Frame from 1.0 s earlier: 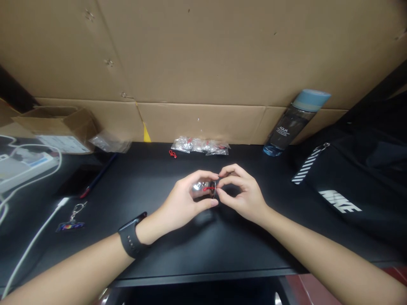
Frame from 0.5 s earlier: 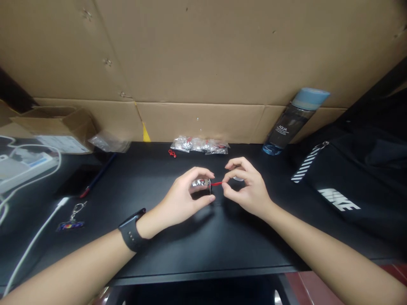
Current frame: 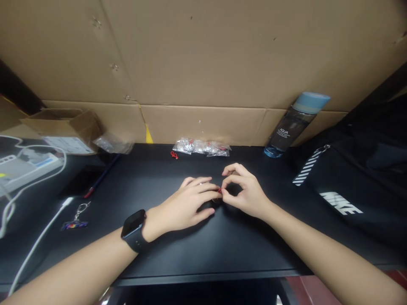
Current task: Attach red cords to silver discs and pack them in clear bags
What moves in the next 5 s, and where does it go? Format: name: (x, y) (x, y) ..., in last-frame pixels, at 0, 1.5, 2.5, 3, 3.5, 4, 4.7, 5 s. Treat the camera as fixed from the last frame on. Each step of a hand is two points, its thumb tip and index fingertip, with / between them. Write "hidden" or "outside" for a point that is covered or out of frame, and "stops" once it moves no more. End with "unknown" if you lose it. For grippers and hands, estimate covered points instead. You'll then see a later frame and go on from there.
silver disc: (216, 199) (221, 176) (211, 191) (213, 191) (215, 185) (219, 187) stops
silver disc with red cord: hidden (208, 180) (209, 191) (211, 191) (214, 186) (218, 188) (218, 188) (219, 184)
red cord: (219, 192) (226, 176) (214, 189) (218, 191) (221, 186) (225, 187) stops
clear plastic bag: (114, 144) (114, 144) (114, 144) (114, 144) (114, 144) (113, 142) (110, 141) (173, 160)
left hand: (212, 209)/(222, 199) (206, 178)/(203, 180) (205, 190)/(209, 190) (208, 188)/(209, 189) (181, 169)/(185, 166) (136, 155)/(129, 148) (137, 154)/(128, 148) (187, 179)/(188, 167)
right hand: (225, 190)/(224, 192) (228, 177)/(226, 178) (215, 189)/(211, 186) (212, 200)/(212, 187) (218, 192)/(214, 182) (220, 193)/(216, 185) (221, 192)/(217, 184) (222, 190)/(217, 181)

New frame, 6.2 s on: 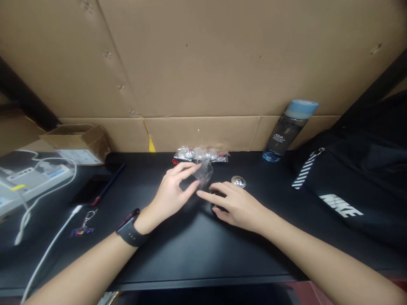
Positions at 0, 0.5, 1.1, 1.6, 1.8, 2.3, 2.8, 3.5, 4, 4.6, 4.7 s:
silver disc: (222, 188) (224, 188) (212, 199) (211, 196) (212, 196) (207, 199) (205, 200) (204, 204) (200, 205) (202, 202) (203, 201)
silver disc with red cord: (221, 188) (223, 188) (211, 199) (210, 196) (212, 196) (207, 199) (205, 200) (203, 204) (200, 205) (202, 202) (203, 201)
red cord: hidden hidden (221, 198) (219, 197) (216, 196) (212, 195) (211, 198) (206, 199) (203, 201) (200, 200) (200, 199)
clear plastic bag: (202, 174) (192, 180) (199, 198) (199, 197) (200, 197) (199, 198) (195, 199) (192, 201) (191, 203) (200, 200) (200, 199)
left hand: (198, 181)/(203, 166) (194, 186)/(199, 179) (203, 207)/(208, 187) (204, 211)/(209, 185) (204, 210)/(210, 184) (206, 212)/(209, 174) (206, 215)/(211, 176) (202, 222)/(209, 179) (196, 218)/(205, 189) (203, 216)/(210, 186) (203, 212)/(207, 180)
right hand: (217, 206)/(199, 195) (227, 191)/(216, 176) (217, 205)/(211, 193) (214, 204)/(209, 196) (214, 202)/(208, 195) (211, 207)/(207, 194) (213, 206)/(210, 195) (211, 207)/(206, 199) (205, 208)/(209, 196) (208, 196)/(212, 195) (214, 195)/(213, 196)

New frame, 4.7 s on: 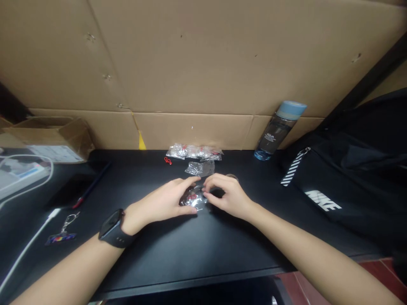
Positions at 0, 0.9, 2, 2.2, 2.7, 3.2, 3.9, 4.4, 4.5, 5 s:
silver disc: (196, 199) (194, 194) (204, 194) (210, 192) (211, 200) (200, 194) (147, 157) (150, 157) stops
silver disc with red cord: (196, 199) (197, 194) (205, 193) (210, 192) (211, 199) (201, 193) (146, 157) (150, 157) (149, 158) hidden
red cord: (193, 197) (191, 193) (203, 192) (209, 189) hidden hidden hidden hidden hidden hidden
clear plastic bag: (194, 198) (194, 191) (200, 196) (208, 192) (210, 201) (201, 194) (149, 157) (151, 156) (152, 156) (148, 155)
left hand: (196, 211)/(201, 178) (196, 180)/(194, 179) (197, 186)/(200, 183) (190, 182)/(193, 187) (205, 212)/(216, 197) (192, 188)/(203, 188) (150, 163)/(148, 157) (150, 165)/(151, 159) (150, 162)/(152, 157) (165, 170)/(172, 163)
right hand: (207, 193)/(207, 194) (207, 188)/(204, 189) (211, 187)/(209, 185) (218, 185)/(212, 187) (213, 196)/(212, 197) (217, 194)/(216, 190) (235, 177)/(230, 173) (234, 186)/(225, 179) (233, 184)/(225, 180) (234, 188)/(228, 182)

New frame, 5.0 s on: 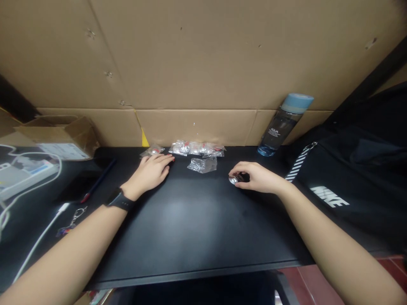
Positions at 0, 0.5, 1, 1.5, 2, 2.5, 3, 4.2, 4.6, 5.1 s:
silver disc: (235, 179) (235, 178) (232, 178) (226, 176) (218, 181) (212, 185) (211, 191) (208, 193) (208, 191) (208, 187)
red cord: (171, 162) (171, 167) (175, 169) (187, 173) (195, 181) (203, 186) (205, 191) (204, 194) (202, 191) (202, 188)
left hand: (168, 167)/(175, 159) (174, 169)/(173, 170) (176, 170)/(174, 169) (185, 173)/(186, 174) (198, 183)/(200, 183) (208, 187)/(208, 186) (207, 190)/(208, 193) (205, 194)/(205, 198) (205, 193)/(205, 189) (212, 195)/(206, 177)
right hand: (237, 184)/(230, 178) (239, 185)/(230, 175) (234, 182)/(228, 170) (230, 175)/(223, 168) (222, 185)/(215, 172) (215, 196)/(213, 176) (214, 202)/(211, 180) (211, 208)/(212, 182) (211, 205)/(210, 182) (213, 197)/(209, 180)

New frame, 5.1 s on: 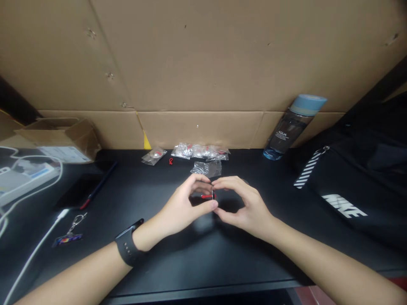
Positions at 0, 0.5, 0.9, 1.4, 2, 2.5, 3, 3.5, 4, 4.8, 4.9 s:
silver disc: (212, 195) (215, 197) (212, 198) (217, 204) (217, 208) (213, 209) stops
silver disc: hidden hidden hidden hidden (240, 184) (244, 185) (238, 188) (227, 194) (224, 200) (220, 196) (218, 199)
red cord: (207, 197) (209, 194) (218, 194) (219, 198) (217, 207) (216, 207) (216, 207) (216, 207) (216, 207) hidden hidden
red cord: (170, 161) (170, 161) (170, 161) (170, 161) (170, 161) (170, 161) (175, 165) (180, 170) (183, 172) (209, 191) (208, 193)
left hand: (217, 204)/(211, 184) (217, 208)/(223, 191) (215, 208)/(220, 194) (211, 215)/(223, 204) (207, 218)/(222, 214) (190, 186)/(197, 181) (175, 169)/(176, 163) (181, 172)/(183, 171) (184, 172)/(186, 171) (208, 192)/(209, 191) (209, 194)/(210, 193)
right hand: (218, 206)/(214, 189) (220, 197)/(217, 193) (226, 194)/(225, 195) (224, 197)/(225, 199) (242, 190)/(235, 179) (240, 192)/(235, 181) (236, 184)/(231, 183) (230, 190)/(222, 191) (229, 206)/(221, 197) (222, 212)/(219, 184) (221, 216)/(219, 187)

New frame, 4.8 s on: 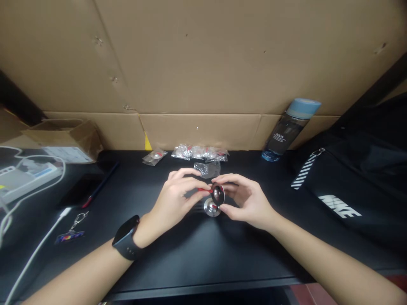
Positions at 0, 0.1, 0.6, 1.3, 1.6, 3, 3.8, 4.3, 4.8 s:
red cord: (207, 191) (206, 192) (215, 196) (210, 195) (212, 197) (210, 195) (209, 196) (215, 197) (207, 197)
left hand: (207, 192)/(208, 191) (208, 193)/(209, 192) (213, 196)/(214, 200) (211, 196)/(214, 196) (209, 195)/(212, 198) (207, 193)/(211, 200) (208, 196)/(211, 201) (209, 199)/(212, 200) (216, 202)/(214, 182)

